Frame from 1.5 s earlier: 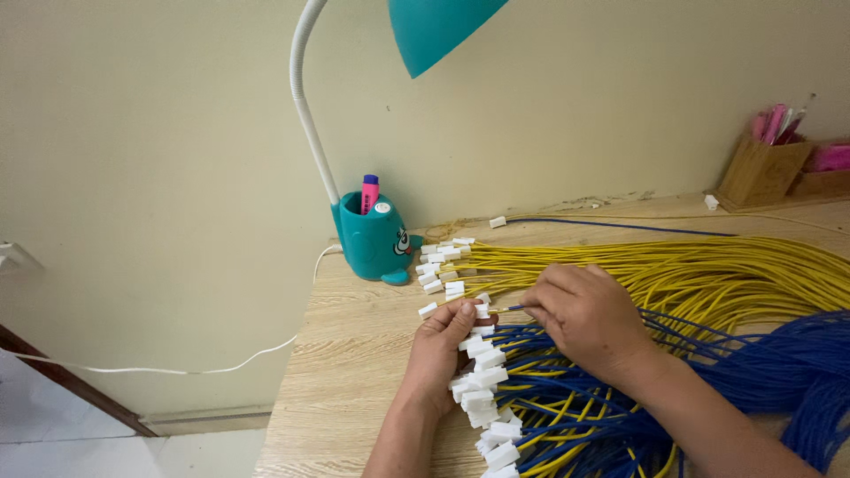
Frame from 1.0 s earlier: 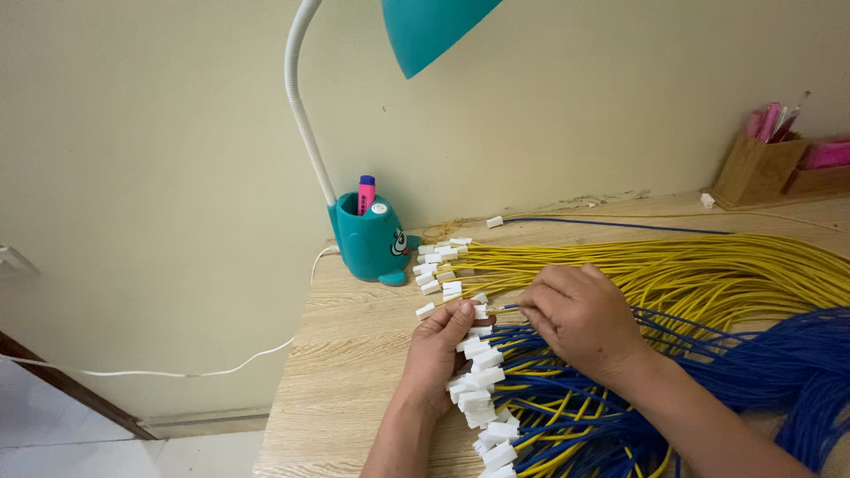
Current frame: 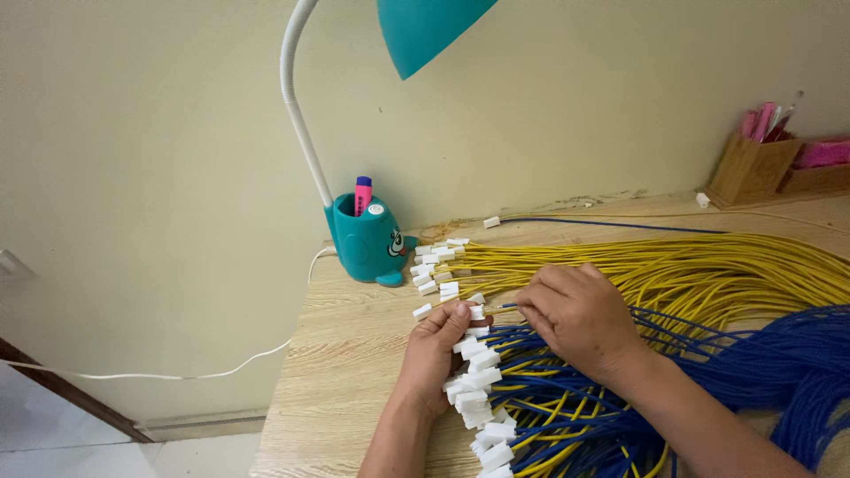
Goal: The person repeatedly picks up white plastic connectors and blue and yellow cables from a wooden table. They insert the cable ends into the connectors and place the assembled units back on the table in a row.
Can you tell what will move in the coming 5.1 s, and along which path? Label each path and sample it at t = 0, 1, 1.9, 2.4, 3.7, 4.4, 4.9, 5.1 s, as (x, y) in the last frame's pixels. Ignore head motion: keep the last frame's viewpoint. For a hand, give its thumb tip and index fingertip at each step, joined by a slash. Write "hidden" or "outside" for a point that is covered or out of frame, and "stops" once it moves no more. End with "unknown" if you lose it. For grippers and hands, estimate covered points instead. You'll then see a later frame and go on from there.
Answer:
white connector with yellow cable: (477, 312) (485, 323) (479, 335) stops
blue cable: (511, 308) (504, 321) (513, 330) stops
white connector with yellow cable: (422, 311) (422, 311) (422, 311) (448, 293) (455, 301) (467, 307) stops
blue cable: hidden hidden hidden hidden (742, 464) (537, 283) (514, 306) (512, 310)
left hand: (467, 307)/(475, 309) (480, 314)/(483, 319) (472, 328)/(466, 319) (444, 297)/(474, 308) (460, 301)/(464, 313) (466, 305)/(473, 314) stops
right hand: (521, 303)/(521, 303) (501, 322)/(512, 326) (488, 289)/(489, 286) (530, 277)/(536, 277) outside (549, 293)/(539, 291) (521, 311)/(521, 308) (522, 314)/(522, 315)

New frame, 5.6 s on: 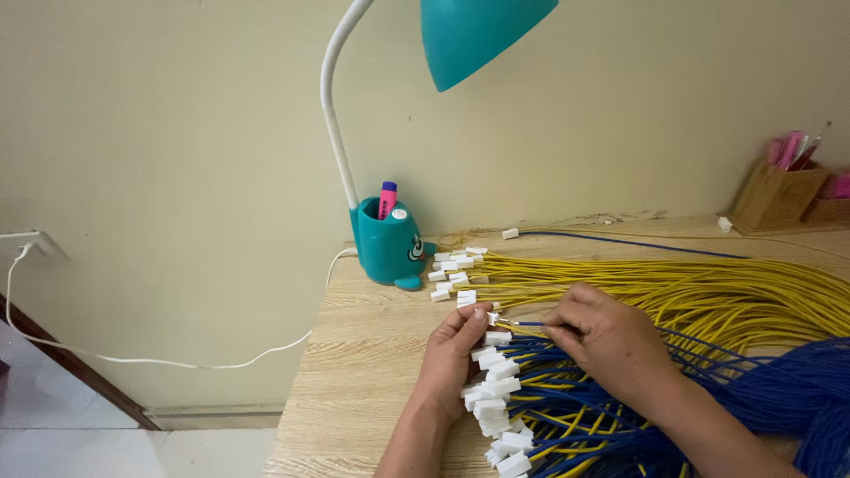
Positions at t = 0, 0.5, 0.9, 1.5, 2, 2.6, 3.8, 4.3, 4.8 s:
white connector with yellow cable: (489, 317) (488, 319) (490, 319) (492, 322) (496, 325) (490, 341) (498, 334) stops
white connector with yellow cable: hidden hidden hidden hidden hidden (438, 294) (468, 310) stops
left hand: (486, 312)/(490, 309) (484, 314)/(494, 311) (486, 314)/(492, 311) (494, 318)/(497, 314) (498, 324)/(497, 323) (483, 321)/(487, 319) (479, 315)/(485, 319) (467, 313)/(474, 297) (472, 309)/(479, 302)
right hand: (549, 330)/(551, 331) (548, 328)/(550, 331) (547, 328)/(547, 330) (531, 332)/(534, 334) (523, 333)/(535, 340) (523, 298)/(521, 291) (567, 326)/(573, 324) outside outside

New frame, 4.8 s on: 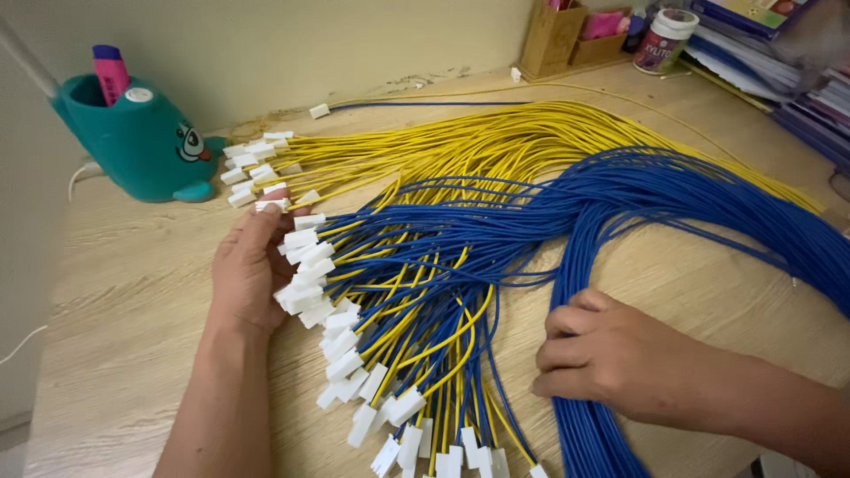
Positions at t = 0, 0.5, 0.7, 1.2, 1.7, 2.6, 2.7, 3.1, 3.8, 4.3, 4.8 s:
bundle of blue cables: (587, 232) (580, 242) (581, 245) (578, 246) (583, 239) (587, 240) (587, 240) (585, 240) (586, 240) (587, 237) (564, 240)
right hand: (542, 387)/(539, 386) outside outside outside outside (555, 411)/(587, 404) (557, 402)/(587, 396) (615, 423)/(570, 420) (545, 418)/(571, 412) (556, 409)/(576, 407) (513, 338)/(513, 324)

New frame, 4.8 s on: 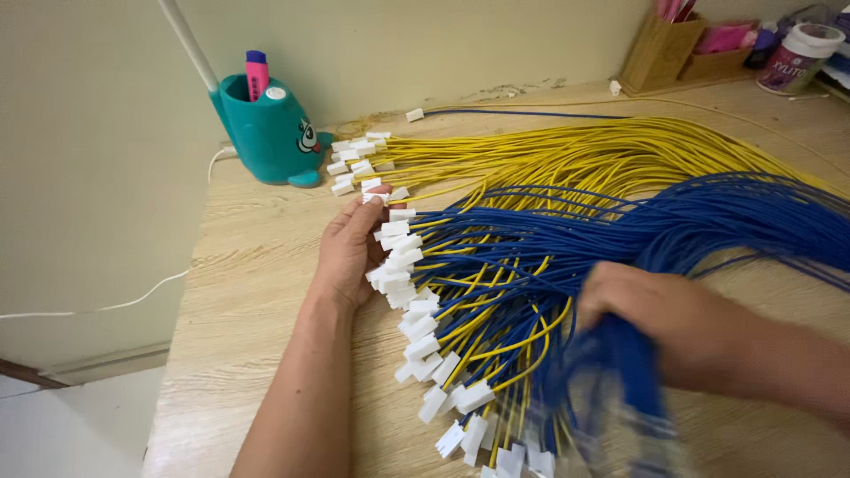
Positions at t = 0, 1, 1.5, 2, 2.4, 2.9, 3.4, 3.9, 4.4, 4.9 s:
white connector with yellow cable: (376, 198) (378, 199) (380, 199) (383, 197) (389, 198) (393, 199) stops
bundle of blue cables: (657, 259) (624, 282) stops
blue cable: hidden (482, 396) (492, 124) (423, 192) (425, 197) (431, 200) (429, 201) stops
left hand: (379, 199)/(390, 190) (384, 204)/(395, 194) (383, 205)/(384, 187) (386, 199)/(380, 187) (388, 200)/(390, 187) (393, 201)/(391, 194) stops
right hand: (587, 352)/(588, 338) (483, 391)/(490, 377) (491, 123)/(484, 140) (423, 196)/(422, 196) (426, 201)/(419, 200) (432, 205)/(435, 206) (432, 203)/(441, 208) (437, 207)/(447, 217) stops

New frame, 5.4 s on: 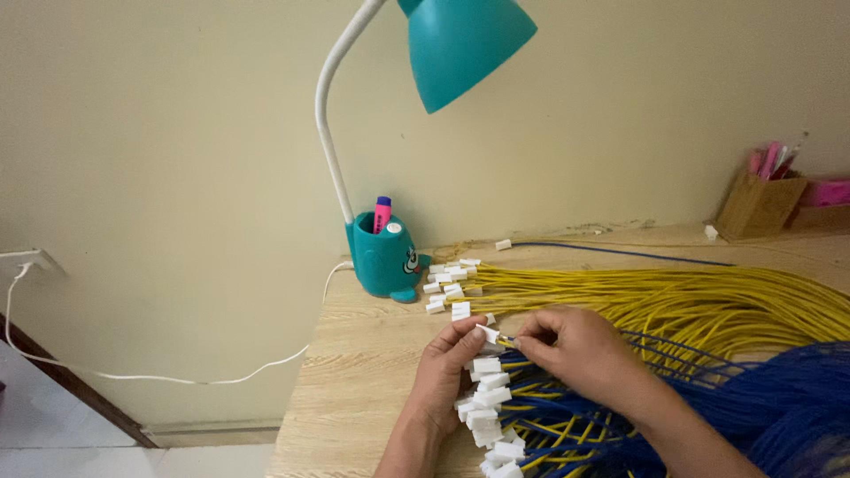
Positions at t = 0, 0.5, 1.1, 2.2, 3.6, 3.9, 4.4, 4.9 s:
blue cable: (517, 340) (509, 341) (534, 351) stops
blue cable: hidden hidden hidden outside (549, 308) stops
left hand: (484, 334)/(485, 323) (491, 337)/(489, 328) (459, 329)/(484, 331) (455, 322)/(470, 319) (465, 334)/(460, 318) (467, 315)/(458, 311) (478, 314)/(474, 311) (472, 272)/(489, 269)
right hand: (520, 345)/(525, 347) (509, 341)/(513, 347) (611, 308)/(594, 294) outside (556, 316)/(556, 321) stops

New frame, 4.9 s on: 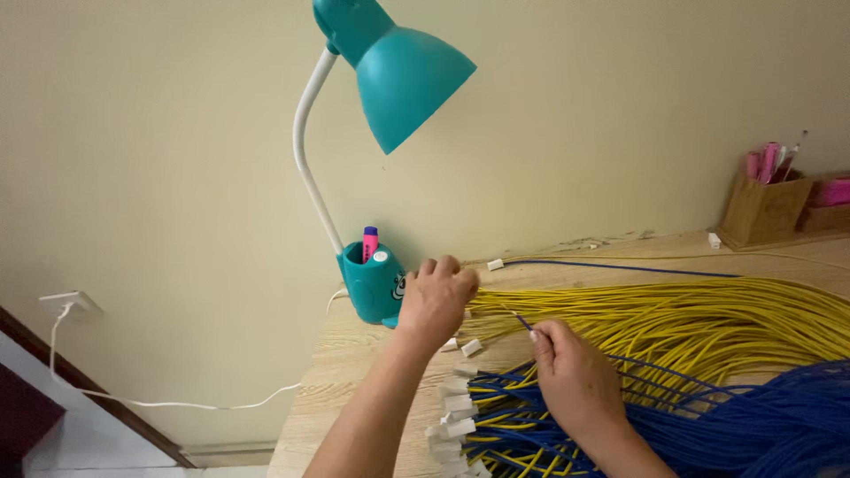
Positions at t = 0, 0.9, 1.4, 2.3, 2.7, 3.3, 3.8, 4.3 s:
blue cable: (527, 325) (518, 326) (533, 328) (522, 345) (519, 345) (506, 350) (503, 357) (516, 370)
white connector with yellow cable: hidden (479, 333) (478, 340) (484, 348) (484, 348) (488, 351) (489, 356) (487, 379)
left hand: (451, 294)/(469, 290) (491, 334)/(489, 331) (477, 344)/(481, 331) (482, 351)/(489, 339) (481, 351)/(487, 339) (485, 356)/(492, 343) (490, 361)/(494, 348) (433, 338)/(439, 335)
right hand: (532, 334)/(535, 338) (522, 334)/(510, 331) (530, 333)/(528, 331) (526, 346)/(528, 343) (525, 345)/(525, 341) (510, 348)/(514, 349) (508, 355)/(510, 353) (519, 364)/(520, 367)

